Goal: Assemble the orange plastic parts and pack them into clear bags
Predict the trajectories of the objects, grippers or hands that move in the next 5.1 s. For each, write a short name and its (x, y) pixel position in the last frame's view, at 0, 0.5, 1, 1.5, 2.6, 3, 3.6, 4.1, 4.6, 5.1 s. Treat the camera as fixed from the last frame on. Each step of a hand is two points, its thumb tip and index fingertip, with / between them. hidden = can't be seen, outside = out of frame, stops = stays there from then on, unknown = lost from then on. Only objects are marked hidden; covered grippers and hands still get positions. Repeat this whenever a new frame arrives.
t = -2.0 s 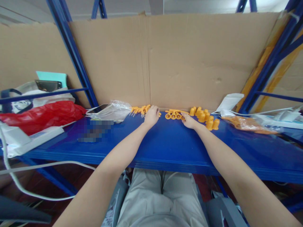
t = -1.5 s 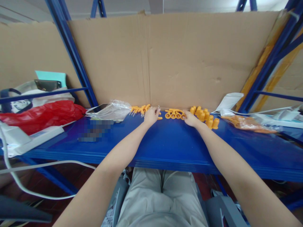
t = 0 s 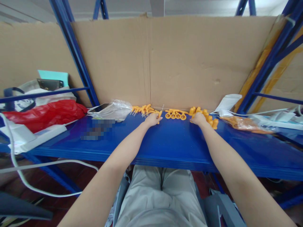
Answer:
orange cylindrical socket: (192, 112) (192, 113) (187, 113) (181, 115) (178, 115) stops
left hand: (161, 118)/(158, 120) (161, 119)/(158, 121) (161, 119)/(160, 121) (162, 120)/(163, 120) (159, 118)/(160, 118) (161, 118)/(162, 115) stops
right hand: (191, 120)/(191, 117) (187, 118)/(188, 114) (187, 116)/(185, 111) (181, 118)/(177, 114) (179, 117)/(176, 114) (174, 116)/(174, 112) (175, 118)/(175, 111) (177, 110)/(177, 117) (178, 109)/(176, 118) (176, 112)/(176, 116)

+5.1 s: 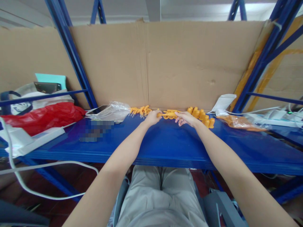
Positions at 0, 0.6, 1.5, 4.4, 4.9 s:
clear bag with colorful header: hidden hidden hidden (138, 99) (153, 105)
left hand: (160, 117)/(162, 114) (161, 117)/(162, 114) (161, 115)/(163, 110) (143, 106)/(146, 101) (155, 114)/(160, 115)
right hand: (173, 112)/(174, 117) (174, 111)/(174, 117) (174, 110)/(175, 112) (177, 120)/(179, 119) unknown

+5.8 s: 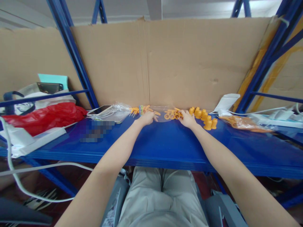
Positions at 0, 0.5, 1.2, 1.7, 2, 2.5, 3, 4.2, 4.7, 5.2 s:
orange T-handle with metal screw: hidden hidden (180, 113) (177, 103) (165, 108) (165, 114) (165, 117) hidden (156, 121) (156, 120)
orange cylindrical socket: hidden hidden (187, 113) (188, 107) (178, 108) (178, 112) (175, 112) (169, 120) (167, 122) (168, 122)
clear bag with colorful header: (157, 114) (155, 116) (154, 117) (145, 118) (144, 117) (143, 117) (143, 117) (149, 117) (154, 117) (162, 120)
left hand: (150, 120)/(158, 122) (152, 119)/(153, 121) (167, 124)/(171, 121) (164, 124)/(165, 122) (158, 123)/(162, 122) (161, 122)/(156, 122) (161, 123)/(158, 124) (165, 118)/(165, 121) unknown
right hand: (179, 117)/(178, 112) (182, 114)/(184, 112) (183, 113)/(184, 113) (184, 107)/(185, 104) (176, 109)/(176, 105) (176, 113)/(172, 109) (173, 114)/(169, 111) (165, 122)/(167, 119) (165, 127)/(164, 122) (166, 125)/(165, 122)

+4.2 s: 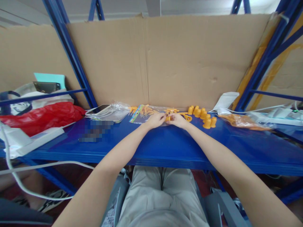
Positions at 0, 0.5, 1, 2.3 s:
orange cylindrical socket: (168, 119) (166, 121) (167, 121) (161, 122)
clear bag with colorful header: (148, 116) (153, 116) (161, 119) (159, 120)

